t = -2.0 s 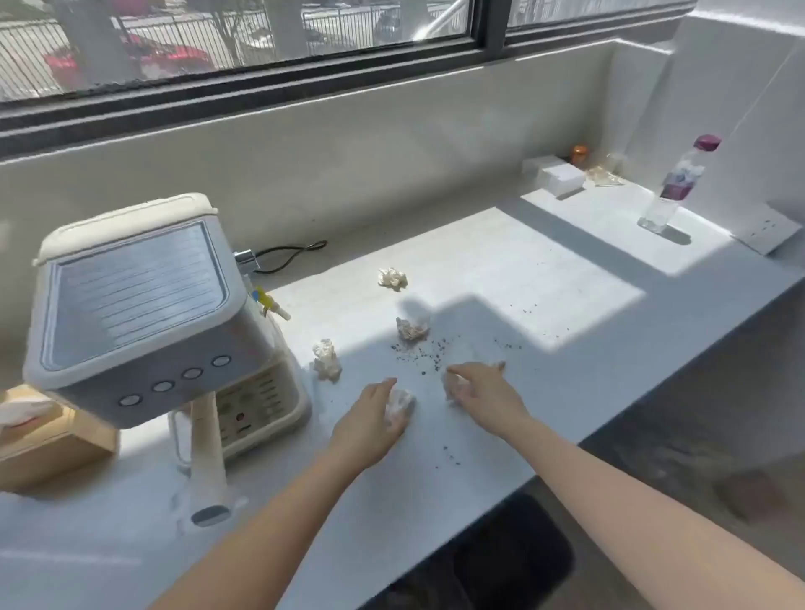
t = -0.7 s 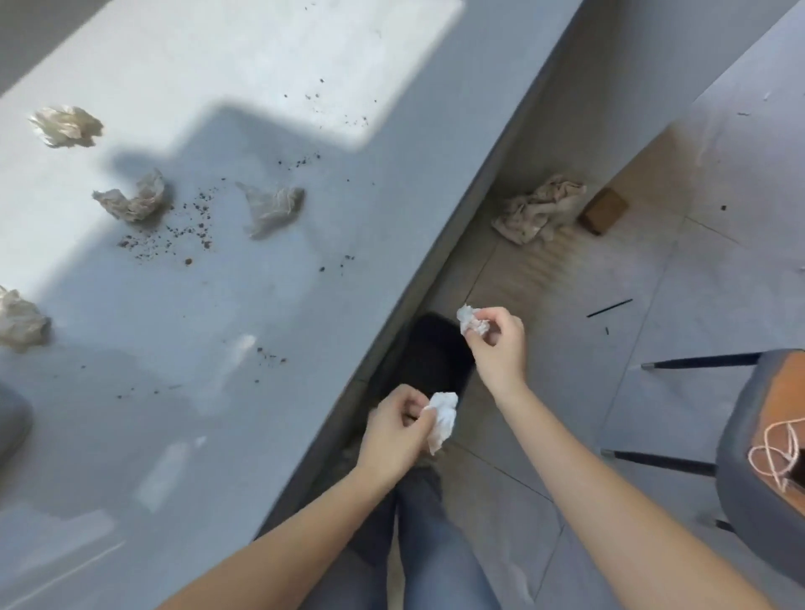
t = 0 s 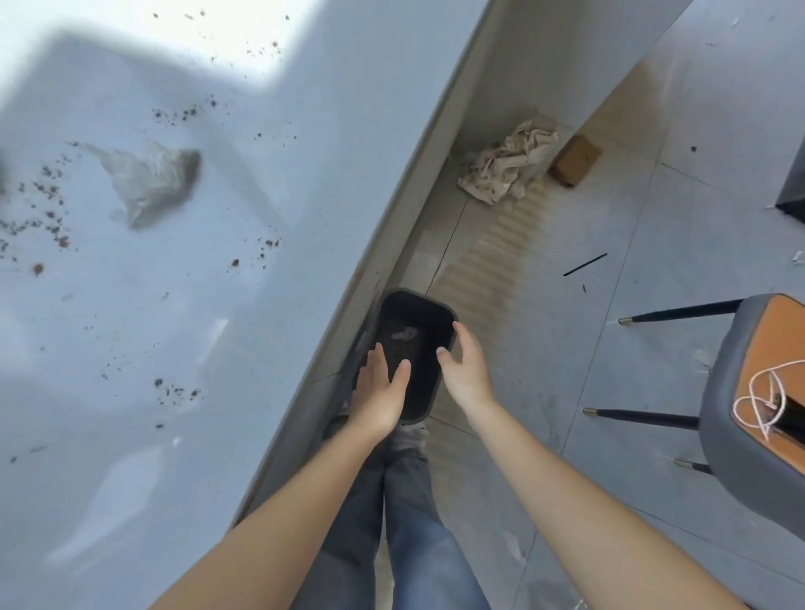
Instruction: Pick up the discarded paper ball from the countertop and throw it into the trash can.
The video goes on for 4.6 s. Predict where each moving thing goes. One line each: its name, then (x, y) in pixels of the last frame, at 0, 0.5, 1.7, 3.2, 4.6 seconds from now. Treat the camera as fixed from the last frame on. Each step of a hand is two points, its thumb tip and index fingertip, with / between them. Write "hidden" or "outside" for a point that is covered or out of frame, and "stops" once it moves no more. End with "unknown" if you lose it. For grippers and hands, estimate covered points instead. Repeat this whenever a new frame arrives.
off-white crumpled paper ball: outside outside outside (427, 240) hidden
thin white crumpled paper ball: (151, 180) (151, 180) (150, 209) (443, 225) hidden
left hand: (404, 357)/(376, 340) (465, 320)/(458, 233) outside (461, 241)/(489, 236) (444, 327)/(417, 316)
right hand: (441, 346)/(455, 318) (452, 264)/(457, 211) (133, 220)/(119, 196) (447, 258)/(448, 231) (467, 324)/(470, 305)

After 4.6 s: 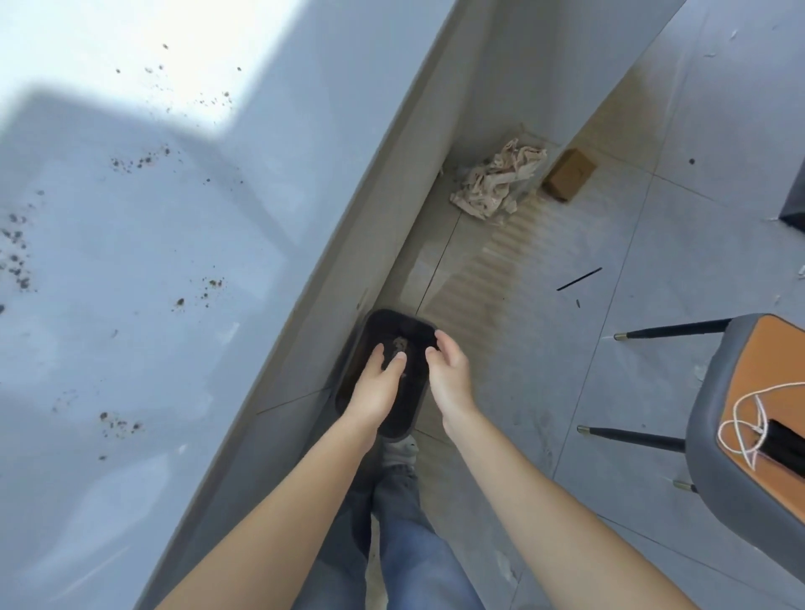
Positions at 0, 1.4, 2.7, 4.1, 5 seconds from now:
cream crumpled paper ball: hidden outside (61, 256) hidden hidden
stained crumpled paper ball: hidden outside (197, 238) hidden hidden
left hand: (403, 353)/(381, 340) outside (135, 223)/(158, 268) (390, 373)/(353, 344) unknown
right hand: (429, 349)/(435, 329) outside (159, 230)/(166, 231) (411, 358)/(415, 310) unknown

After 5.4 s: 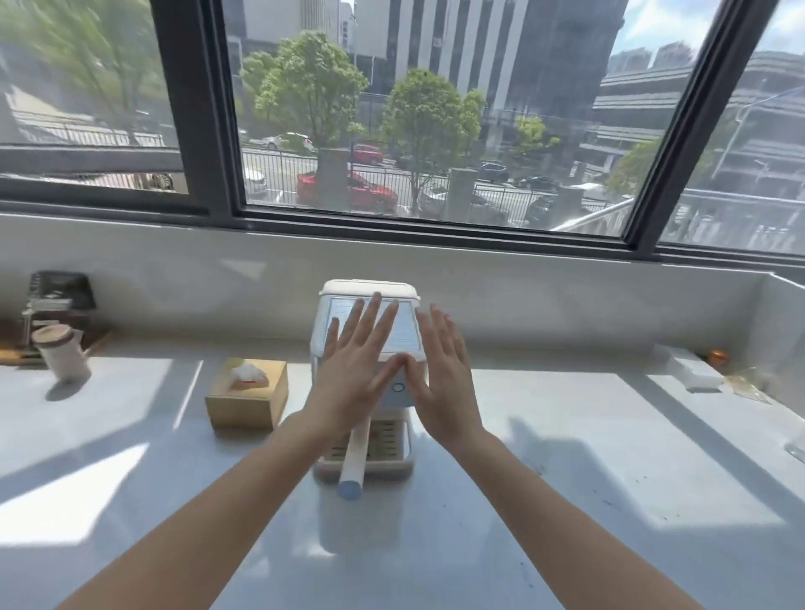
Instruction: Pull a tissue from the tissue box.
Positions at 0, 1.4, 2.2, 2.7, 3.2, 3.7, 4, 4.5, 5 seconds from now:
white tissues: (248, 374) (237, 348) (230, 402) (231, 395) (225, 355) (225, 324) (225, 386) (245, 403) (231, 345)
left hand: (405, 350)/(391, 297) (225, 339)/(225, 336) (230, 376)/(233, 374) (241, 362)/(240, 364) (229, 330)/(225, 331) (223, 295)/(223, 284) (218, 380)/(236, 370) (232, 380)/(223, 387) (224, 322)/(228, 318)
right hand: (405, 350)/(418, 307) (266, 349)/(258, 346) (257, 379)/(257, 381) (256, 374)/(246, 367) (255, 343)/(247, 347) (257, 301)/(250, 294) (240, 368)/(241, 357) (255, 378)/(258, 377) (252, 326)/(243, 323)

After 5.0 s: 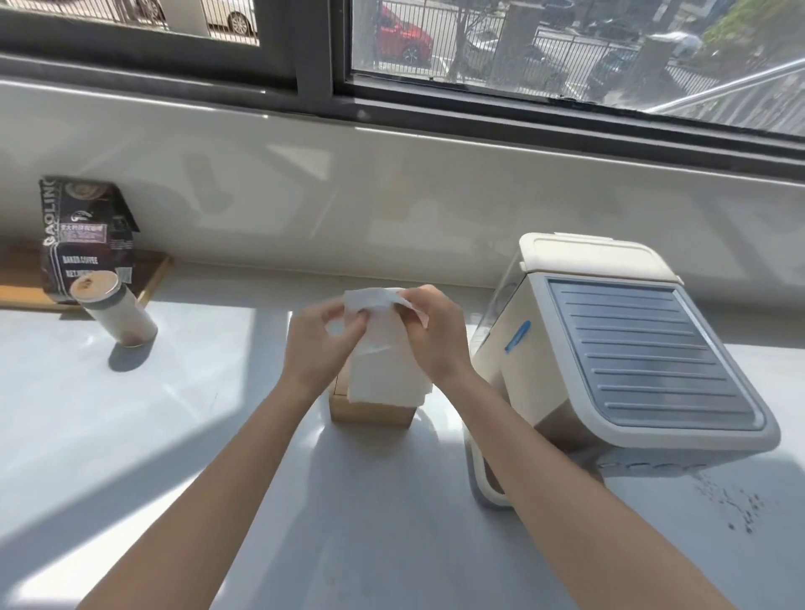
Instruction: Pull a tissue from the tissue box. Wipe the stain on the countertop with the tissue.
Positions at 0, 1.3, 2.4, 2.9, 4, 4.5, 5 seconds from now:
white tissues: (382, 348) outside outside outside outside outside outside
left hand: (368, 309)/(373, 301) outside outside outside unknown
right hand: (402, 309)/(388, 303) outside outside outside outside outside outside

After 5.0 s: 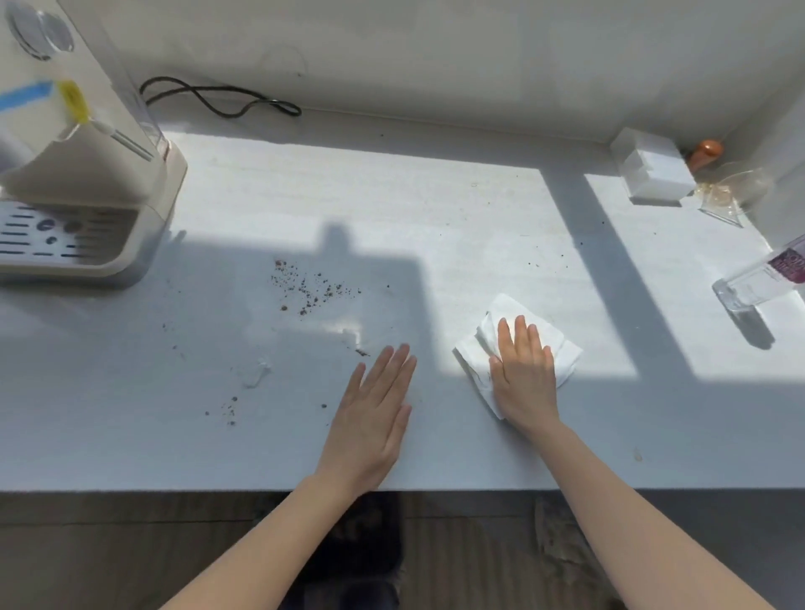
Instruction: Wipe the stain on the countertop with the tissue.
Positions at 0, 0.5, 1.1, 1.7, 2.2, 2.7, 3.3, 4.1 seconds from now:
white tissues: (516, 348) (461, 340) (341, 353) (446, 303) (339, 343) (433, 331) (305, 271) (312, 314)
left hand: (403, 400)/(410, 354) (157, 374)/(135, 338) (153, 371)/(137, 338) (154, 371)/(141, 340) (155, 372)/(142, 340) (157, 372)/(142, 340) stops
right hand: (498, 360)/(506, 324) (441, 357)/(451, 320) (324, 363)/(325, 325) (467, 312)/(451, 278) (349, 379)/(308, 348) (443, 345)/(431, 314) (315, 277)/(300, 262) (327, 302)/(308, 274)

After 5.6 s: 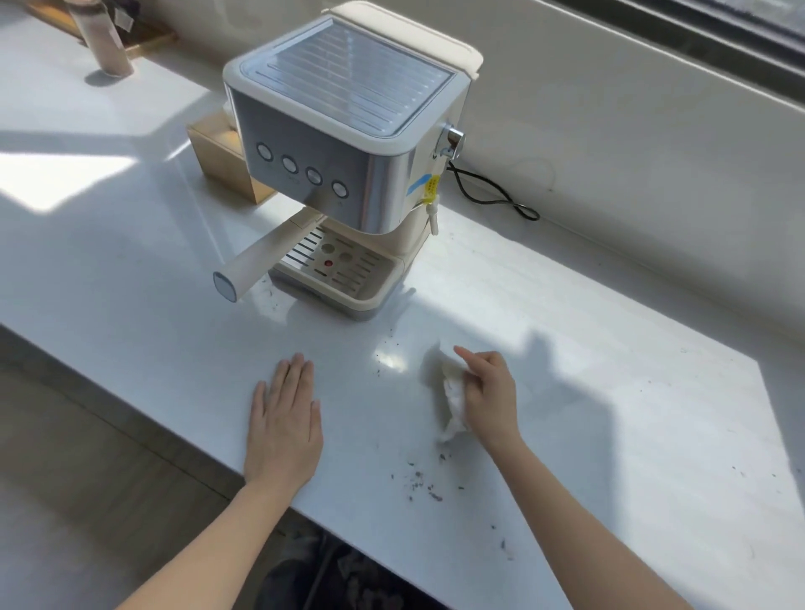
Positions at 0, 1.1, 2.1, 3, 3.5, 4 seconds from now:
white tissues: (453, 392) (362, 397) (501, 414) (521, 467) (640, 495) (516, 328)
left hand: (311, 401)/(301, 360) (312, 398)/(300, 357) (311, 398)/(299, 358) (310, 401)/(303, 361) (349, 390)/(344, 356) (347, 390)/(346, 353)
right hand: (475, 376)/(455, 349) (387, 404)/(355, 406) (512, 395)/(502, 388) (513, 462)/(526, 455) (650, 506)/(652, 488) (523, 345)/(517, 331)

